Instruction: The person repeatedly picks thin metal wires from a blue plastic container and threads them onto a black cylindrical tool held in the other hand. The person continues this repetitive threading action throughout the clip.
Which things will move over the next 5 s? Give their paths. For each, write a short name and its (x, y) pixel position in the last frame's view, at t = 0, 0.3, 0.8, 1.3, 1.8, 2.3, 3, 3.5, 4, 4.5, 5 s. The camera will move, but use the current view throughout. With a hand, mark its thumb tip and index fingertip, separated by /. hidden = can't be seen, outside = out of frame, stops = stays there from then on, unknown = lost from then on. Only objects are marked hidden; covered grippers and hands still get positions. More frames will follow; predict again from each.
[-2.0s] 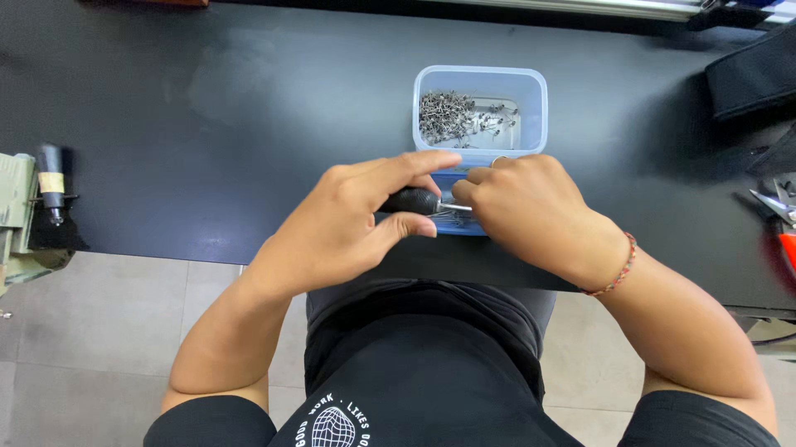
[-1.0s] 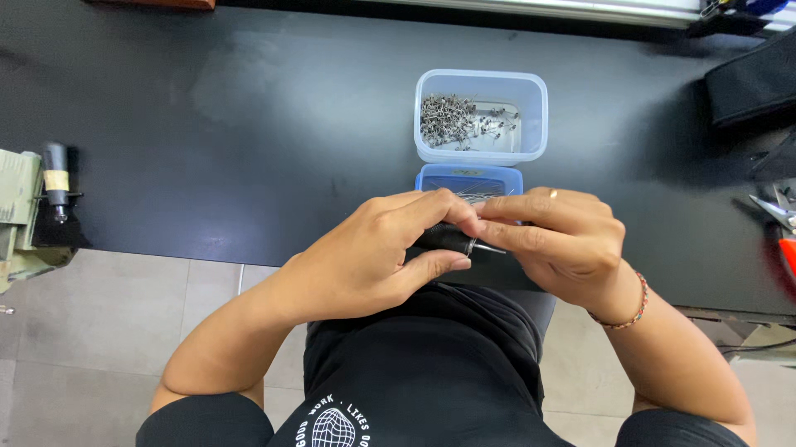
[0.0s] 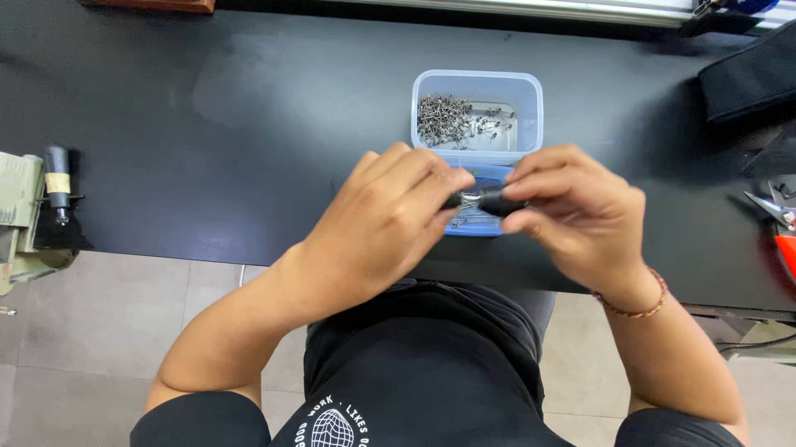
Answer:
black tool with metal pin: (451, 200) (458, 202) (451, 189) (450, 188) (443, 186) (443, 197) (411, 202) (405, 204) (429, 234) (447, 235) (455, 197)
thin metal wire: hidden (474, 202) (487, 230) (482, 219) (476, 209) (471, 199) hidden hidden hidden hidden hidden
thin metal wire: hidden hidden hidden hidden hidden hidden hidden hidden (495, 200) (489, 203) (461, 161)
left hand: (447, 207)/(464, 185) (458, 212)/(473, 188) (435, 189)/(501, 176) (443, 189)/(502, 180) (453, 191)/(500, 178) (457, 219)/(476, 125) (404, 209)/(435, 174) (389, 215)/(440, 187) (447, 269)/(457, 231) (466, 257)/(475, 233) (446, 200)/(460, 187)
right hand: (501, 222)/(512, 195) (526, 220)/(526, 181) (536, 161)/(514, 257) (537, 160)/(515, 254) (537, 163)/(512, 252) (484, 222)/(499, 187) (491, 192)/(491, 203) (482, 198)/(481, 196) (481, 221)/(478, 224) (480, 226)/(472, 222) (515, 218)/(525, 175)

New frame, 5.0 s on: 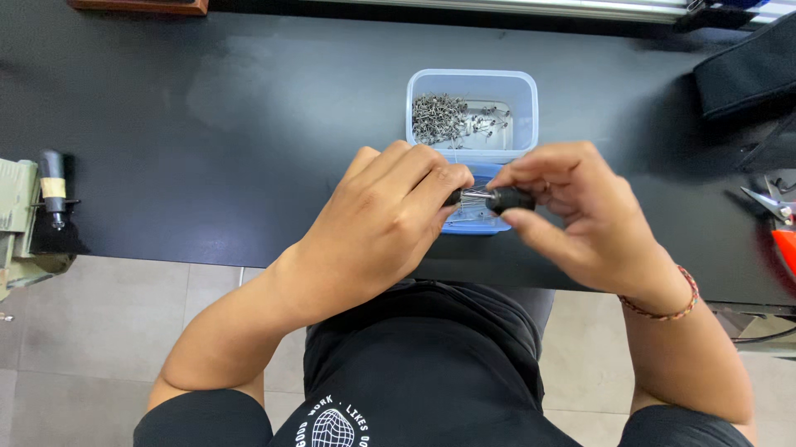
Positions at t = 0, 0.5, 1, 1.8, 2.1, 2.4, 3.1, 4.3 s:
black tool with metal pin: (451, 197) (454, 200) (437, 189) (454, 186) (431, 179) (462, 194) (410, 136) (417, 244)
black oval winding handle: (510, 200) (494, 200) (505, 197) (503, 188) (498, 189) (507, 199) (518, 163) hidden
thin metal wire: (456, 161) (466, 200) (476, 237) (471, 197) (468, 198) (474, 195) hidden hidden
left hand: (442, 200)/(456, 187) (451, 205)/(463, 189) (433, 184)/(490, 173) (451, 178)/(480, 121) (427, 182)/(476, 169) (443, 186)/(493, 148) (419, 164)/(456, 79) (443, 272)/(446, 240)
right hand: (511, 217)/(521, 174) (517, 213)/(507, 188) (530, 159)/(510, 261) (502, 205)/(508, 168) (530, 174)/(506, 165) (531, 164)/(520, 254) (493, 176)/(511, 155) (475, 246)/(464, 245)

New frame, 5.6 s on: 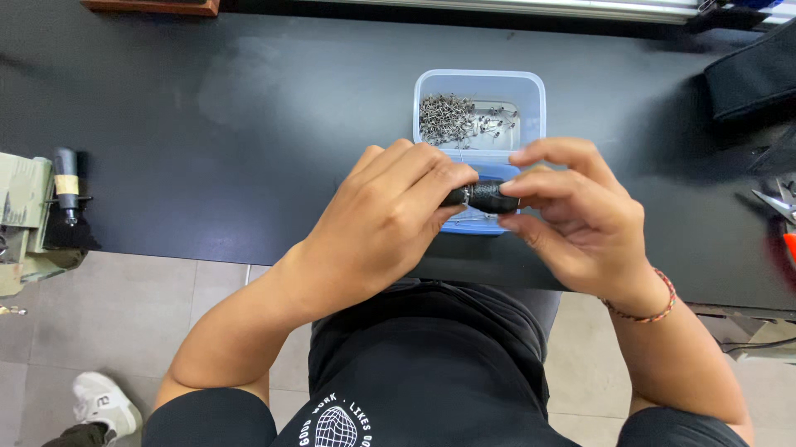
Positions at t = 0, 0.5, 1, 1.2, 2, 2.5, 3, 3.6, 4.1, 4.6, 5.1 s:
black tool with metal pin: (455, 195) (458, 199) (462, 203) (456, 199) (434, 186) (434, 179) (387, 117) (393, 194) (434, 235) (450, 194) (449, 184)
black oval winding handle: (493, 196) (508, 200) (503, 204) (512, 205) (504, 200) (501, 194) (542, 158) hidden hidden (538, 206) (514, 189)
thin metal wire: (466, 195) (479, 198) (479, 213) (478, 233) (473, 205) (471, 198) hidden hidden hidden hidden hidden
thin metal wire: hidden hidden hidden hidden hidden hidden hidden hidden (461, 243) (459, 196) (457, 148)
left hand: (454, 201)/(464, 184) (459, 210)/(467, 185) (450, 185)/(478, 175) (449, 186)/(499, 181) (434, 185)/(480, 178) (440, 181)/(478, 174) (382, 130)/(406, 62) (397, 211)/(431, 164) (452, 261)/(460, 234) (442, 194)/(458, 183) (443, 185)/(459, 168)
right hand: (506, 216)/(512, 189) (511, 219)/(501, 181) (498, 223)/(516, 187) (537, 162)/(529, 252) (491, 228)/(516, 182) (481, 233)/(504, 176) (524, 162)/(543, 154) (479, 190)/(484, 190) (484, 208)/(476, 219) (538, 223)/(519, 210) (520, 208)/(529, 183)

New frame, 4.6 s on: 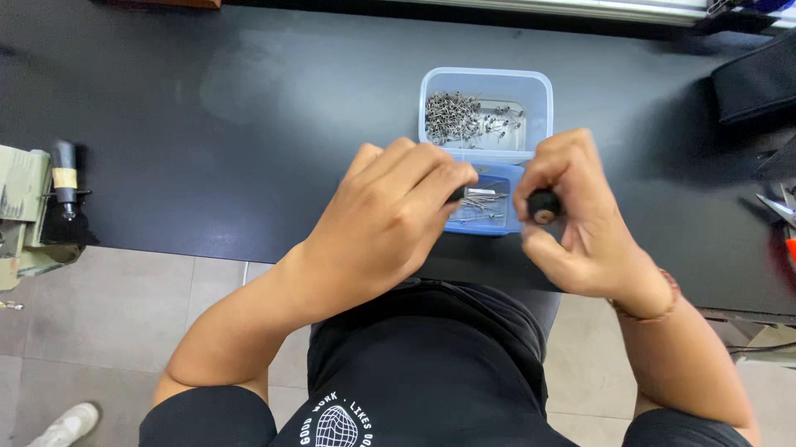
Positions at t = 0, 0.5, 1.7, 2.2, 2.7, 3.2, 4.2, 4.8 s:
black tool with metal pin: (455, 194) (455, 183) (449, 180) (448, 181) (447, 184) (441, 184) (400, 158) (414, 198)
black oval winding handle: (544, 206) (519, 189) (519, 192) (518, 195) (520, 198) (516, 198) hidden hidden
thin metal wire: (464, 196) (463, 147) (485, 234) (485, 224) (486, 210) (483, 205) hidden hidden
left hand: (447, 194)/(464, 183) (448, 184)/(465, 167) (457, 175)/(508, 165) (448, 179)/(505, 170) (446, 183)/(506, 173) (452, 183)/(499, 174) (411, 176)/(428, 111) (420, 217)/(457, 170)
right hand: (543, 223)/(525, 210) (526, 209)/(535, 183) (542, 154)/(522, 252) (543, 156)/(540, 245) (545, 155)/(536, 244) (543, 158)/(533, 255) (493, 199)/(492, 207) (500, 177)/(504, 182)

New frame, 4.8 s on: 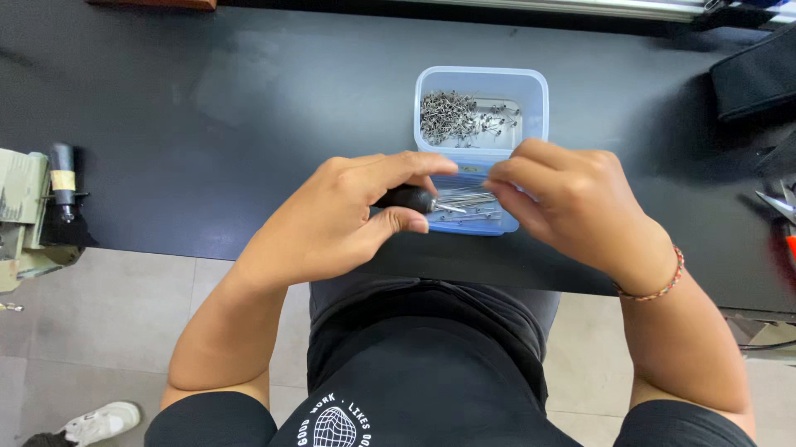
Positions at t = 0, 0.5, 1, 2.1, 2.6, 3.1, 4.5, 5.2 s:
black tool with metal pin: (409, 199) (447, 238) (457, 194) (460, 197) (439, 181) (444, 178) (444, 177) (383, 183)
black oval winding handle: hidden hidden (543, 213) (499, 193) (507, 194) (509, 193) (504, 183) hidden
thin metal wire: hidden (477, 245) hidden (471, 234) (487, 204) (477, 203) (473, 180) hidden
left hand: (415, 217)/(451, 170) (466, 262)/(477, 237) (448, 199)/(465, 183) (454, 205)/(475, 183) (437, 182)/(487, 167) (430, 183)/(486, 172) (458, 201)/(479, 108) (399, 201)/(415, 139)
right hand: (496, 177)/(500, 182) (512, 200)/(498, 215) (551, 227)/(541, 211) (530, 215)/(498, 217) (545, 177)/(506, 167) (538, 171)/(507, 170) (482, 202)/(502, 165) (494, 190)/(501, 198)

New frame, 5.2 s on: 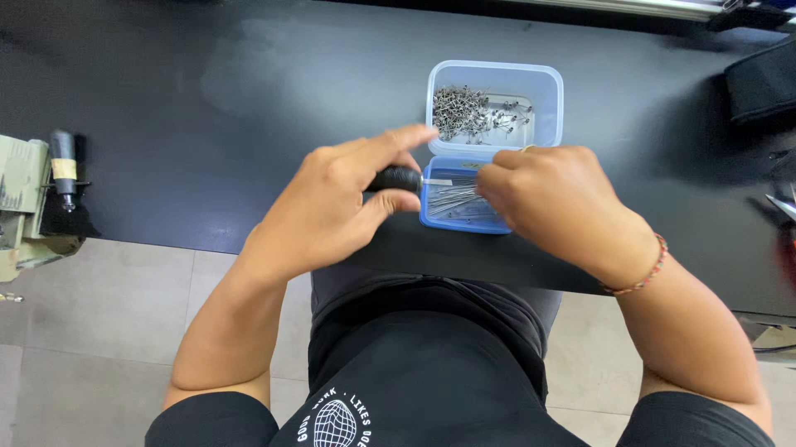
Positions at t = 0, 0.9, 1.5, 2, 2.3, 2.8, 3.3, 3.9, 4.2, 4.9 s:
black tool with metal pin: (397, 179) (458, 236) (461, 191) (469, 198) (469, 194) (452, 180) (460, 181) (455, 179) (459, 182) (449, 182)
black oval winding handle: hidden hidden (522, 196) (511, 198) (514, 198) (519, 194) (525, 195) (529, 195) (531, 200) (569, 186)
thin metal wire: hidden (481, 241) (470, 155) (483, 192) (491, 219) (496, 219) (497, 214) (497, 200) (500, 203) (483, 186)
left hand: (411, 197)/(431, 134) (474, 257)/(493, 232) (451, 188)/(469, 175) (460, 200)/(480, 184) (462, 203)/(482, 181) (444, 181)/(497, 172) (449, 186)/(507, 173) (472, 186)/(508, 176) (476, 189)/(520, 176) (471, 206)/(494, 112)
right hand: (505, 187)/(512, 196) (503, 226)/(491, 226) (531, 202)/(538, 188) (527, 214)/(529, 180) (507, 226)/(513, 174) (552, 205)/(544, 154) (567, 175)/(524, 176) (518, 232)/(545, 176) (563, 163)/(526, 251) (539, 198)/(584, 175)

